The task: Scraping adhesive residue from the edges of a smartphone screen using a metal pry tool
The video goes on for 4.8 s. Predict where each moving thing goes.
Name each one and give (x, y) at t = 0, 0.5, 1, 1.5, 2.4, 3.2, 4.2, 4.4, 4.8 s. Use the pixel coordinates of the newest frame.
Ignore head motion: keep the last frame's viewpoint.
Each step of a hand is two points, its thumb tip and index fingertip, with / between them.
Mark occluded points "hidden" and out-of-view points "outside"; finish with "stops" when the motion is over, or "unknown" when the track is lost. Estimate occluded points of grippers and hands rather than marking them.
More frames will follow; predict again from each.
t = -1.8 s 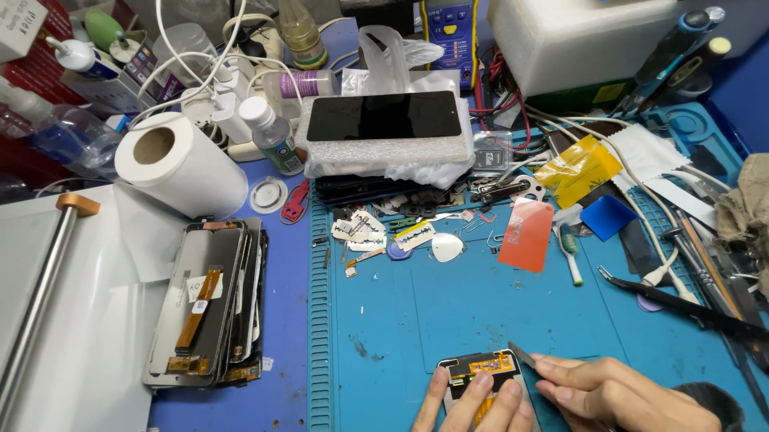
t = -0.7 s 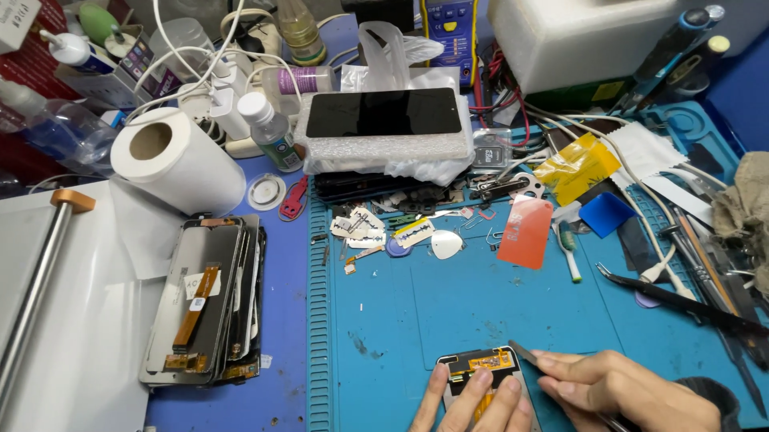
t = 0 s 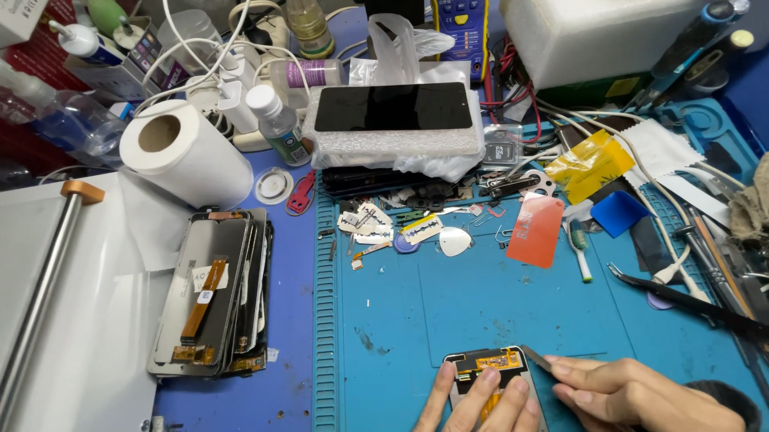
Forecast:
smartphone screen with orange flex cable: (493, 400) (498, 408) outside outside outside outside (495, 413) (491, 406) (425, 391)
metal pry tool: (594, 397) (590, 402) outside outside outside outside (639, 402) (641, 385) (648, 398)
left hand: (532, 406)/(535, 396) (533, 415)/(541, 402) (540, 421)/(543, 415) outside/(549, 419) outside/(541, 419) (534, 426)/(541, 419) unknown
right hand: (569, 412)/(549, 389) (560, 402)/(549, 398) (603, 430)/(580, 401) outside outside/(583, 421) (590, 424)/(570, 408) (572, 372)/(599, 401) (577, 359)/(604, 384) (582, 367)/(606, 393)

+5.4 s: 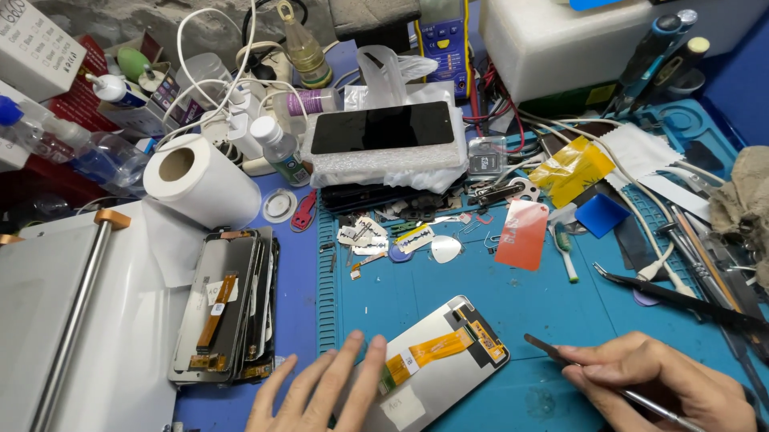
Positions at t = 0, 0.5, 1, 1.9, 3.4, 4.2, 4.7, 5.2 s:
smartphone screen with orange flex cable: (421, 370) (421, 365) (424, 359) (466, 364) (462, 359) (461, 360) stops
metal pry tool: (620, 390) (619, 387) (624, 396) (632, 424) outside outside outside outside
left hand: (386, 390)/(381, 338) (329, 394)/(334, 345) (467, 393)/(412, 315) (506, 397)/(480, 347) (532, 373)/(513, 348) stops
right hand: (562, 365)/(589, 389) (561, 359)/(587, 387) (568, 379)/(597, 387) (586, 404)/(592, 386) outside/(593, 415) outside/(577, 399) outside/(586, 410) outside/(591, 411)

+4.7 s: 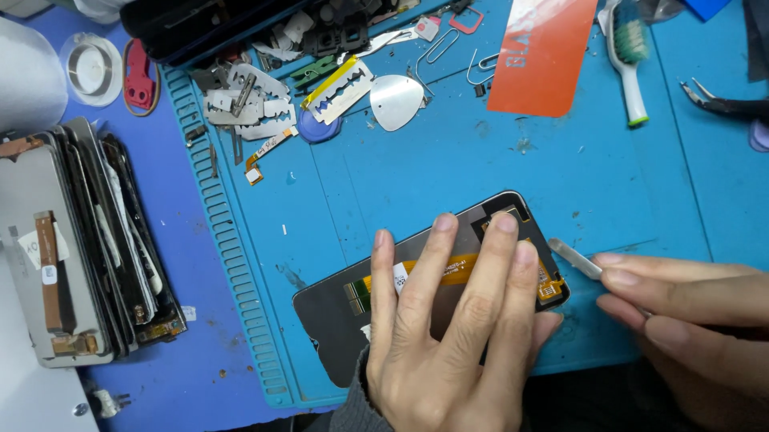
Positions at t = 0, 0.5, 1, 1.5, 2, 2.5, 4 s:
smartphone screen with orange flex cable: (430, 289) (419, 293) (414, 301) (415, 317) (390, 318) (382, 330) (418, 307)
metal pry tool: (676, 334) (682, 334) (679, 337) (656, 321) (615, 264) (615, 270) (688, 349)
left hand: (562, 321)/(530, 252) (555, 324)/(523, 256) (553, 337)/(521, 265) (572, 341)/(538, 262) (551, 355)/(507, 271) (553, 382)/(507, 282) (567, 340)/(528, 262)
right hand: (658, 343)/(610, 283) (671, 342)/(617, 286) (659, 338)/(607, 281) (648, 332)/(599, 292) (600, 273)/(572, 236) (599, 277)/(569, 231) (648, 355)/(616, 294)

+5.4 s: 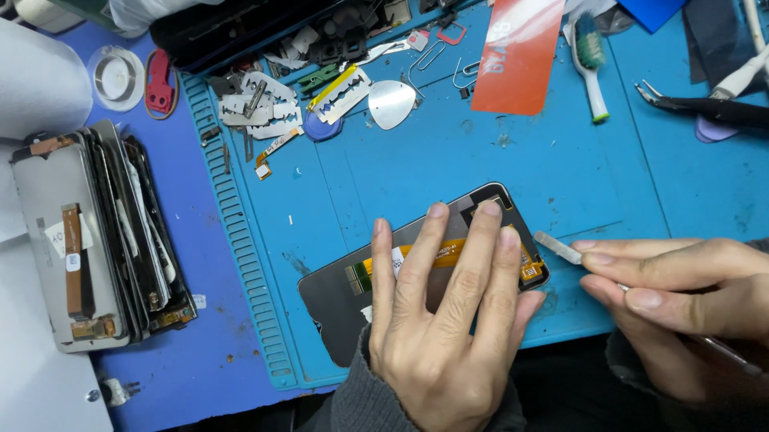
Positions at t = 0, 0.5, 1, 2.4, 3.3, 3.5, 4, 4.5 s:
smartphone screen with orange flex cable: (423, 275) (421, 275) (418, 286) (404, 310) (379, 319) (378, 324) (380, 328) (381, 310)
metal pry tool: (663, 312) (665, 312) (665, 322) (626, 267) (663, 355) (659, 348) (653, 351) (691, 308)
left hand: (546, 297)/(514, 237) (545, 297)/(511, 237) (548, 308)/(512, 246) (551, 335)/(515, 262) (505, 340)/(496, 271) (506, 347)/(495, 273) (510, 357)/(496, 274) (509, 335)/(494, 259)
right hand: (636, 303)/(591, 270) (637, 307)/(591, 268) (626, 307)/(585, 274) (594, 267)/(551, 242) (570, 329)/(585, 344) (572, 324)/(579, 334) (590, 362)/(581, 339) (621, 295)/(575, 258)

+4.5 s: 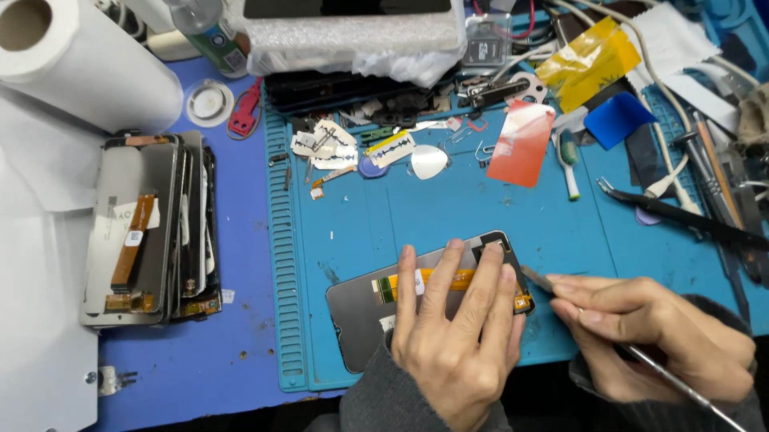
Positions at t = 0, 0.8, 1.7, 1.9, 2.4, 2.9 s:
metal pry tool: (632, 349) (650, 355) (626, 340) (629, 345) (632, 339) (641, 320)
left hand: (526, 311)/(510, 272) (522, 301)/(506, 272) (525, 306)/(511, 276) (526, 317)/(509, 276) (519, 308)/(505, 267) (513, 294)/(500, 266)
right hand: (582, 340)/(550, 305) (588, 333)/(564, 305) (556, 318)/(574, 327) (554, 319)/(572, 328) (573, 315)/(602, 304) (573, 281)/(604, 297)

